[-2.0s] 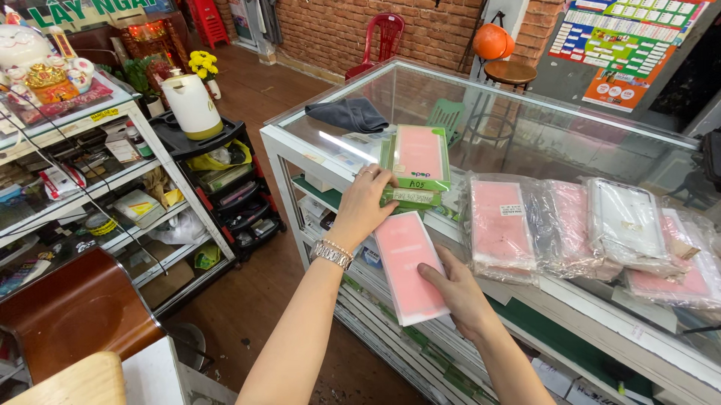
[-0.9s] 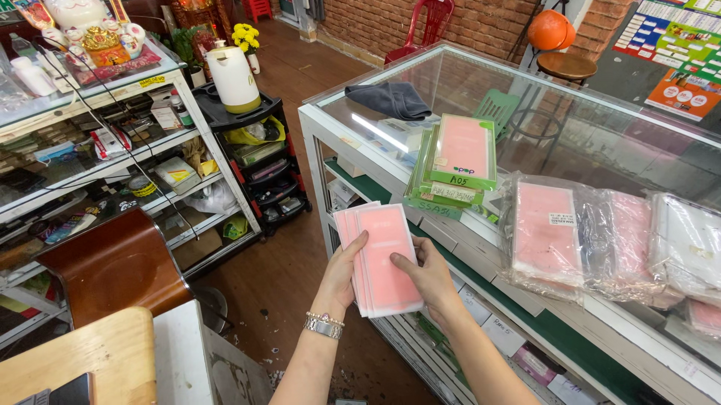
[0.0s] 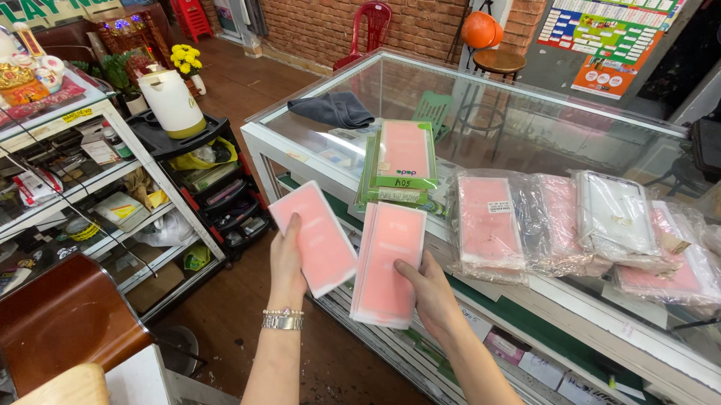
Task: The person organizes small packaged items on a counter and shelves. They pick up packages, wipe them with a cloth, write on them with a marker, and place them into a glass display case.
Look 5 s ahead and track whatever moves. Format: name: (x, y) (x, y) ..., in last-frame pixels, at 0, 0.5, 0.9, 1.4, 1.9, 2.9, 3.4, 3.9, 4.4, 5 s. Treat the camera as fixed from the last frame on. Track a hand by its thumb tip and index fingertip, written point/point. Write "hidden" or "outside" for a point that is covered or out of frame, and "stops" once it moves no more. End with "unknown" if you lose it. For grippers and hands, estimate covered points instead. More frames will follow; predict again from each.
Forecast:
stack of pink screen protectors: (390, 264) (403, 282) (405, 271) (417, 233) (410, 225) (415, 215) (421, 199) hidden hidden hidden
pink screen protector in white sleeve: (314, 239) (354, 222) (366, 207) (357, 194) (360, 196) (371, 203) (374, 202) (376, 204) (412, 207) (632, 168)
left hand: (298, 217)/(311, 216) (346, 195)/(368, 203) (358, 182)/(376, 188) (354, 169)/(371, 177) (355, 169)/(370, 179) (368, 176)/(385, 184) (368, 176)/(385, 185) (369, 178)/(385, 188) (400, 175)/(405, 176) (535, 189)/(544, 188)
right hand: (397, 263)/(397, 246) (410, 275)/(413, 250) (409, 260)/(418, 229) (421, 217)/(422, 197) (414, 208)/(422, 191) (422, 198)/(443, 185) (420, 204)/(430, 198) (410, 185)/(405, 187) (435, 210)/(428, 206) (621, 182)/(649, 170)

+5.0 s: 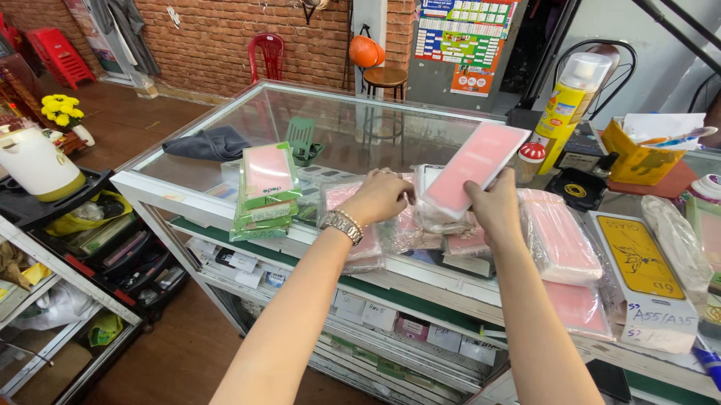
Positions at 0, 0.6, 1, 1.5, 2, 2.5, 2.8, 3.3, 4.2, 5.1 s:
pink screen protector in white sleeve: (474, 169) (407, 206) (392, 201) (365, 226) hidden hidden hidden hidden hidden hidden
stack of green screen protector boxes: (266, 189) (266, 189) (266, 189) (266, 189) (266, 189) (266, 189) (266, 189) (266, 189) (267, 195) (281, 192)
clear plastic bag of pink protectors with white label: (353, 225) (369, 233) (360, 240) (356, 239) (356, 240) (367, 236) (362, 242) (355, 233) (385, 198) (385, 198)
left hand: (403, 199)/(412, 197) (385, 190)/(386, 188) (382, 191)/(381, 188) (381, 190)/(380, 186) (390, 193)/(390, 188) (383, 185)/(382, 182) (388, 187)/(391, 183) (338, 233)/(330, 225) (244, 187)/(249, 185) (253, 191)/(259, 194)
right hand: (467, 182)/(488, 168) (412, 210)/(411, 200) (381, 219)/(388, 202) (384, 215)/(388, 219) (381, 202)/(386, 201) (386, 206)/(382, 193) (376, 206)/(371, 199) (373, 231)/(384, 219) (315, 193)/(318, 188) (297, 184)/(300, 190)

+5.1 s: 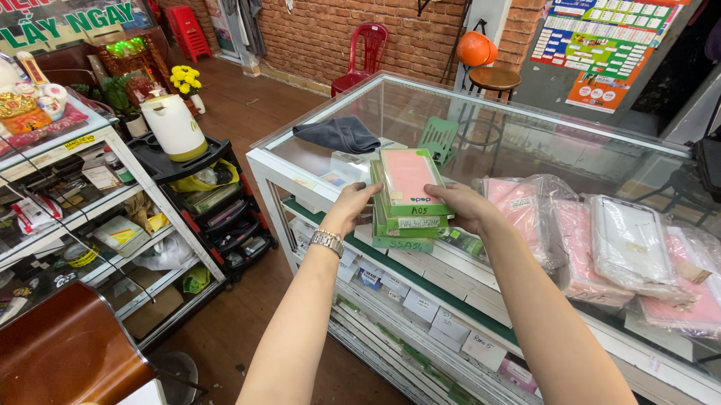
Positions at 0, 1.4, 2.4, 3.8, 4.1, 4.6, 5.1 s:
stack of green screen protector boxes: (410, 192) (413, 202) outside outside outside (462, 399) (461, 390)
left hand: (378, 186)/(378, 189) (405, 180)/(391, 177) outside/(447, 391) outside outside (447, 376)/(450, 373) (453, 365)/(450, 362)
right hand: (427, 187)/(422, 192) (435, 192)/(425, 199) (467, 355)/(452, 318) outside outside (473, 396)/(466, 388) (474, 388)/(470, 379)

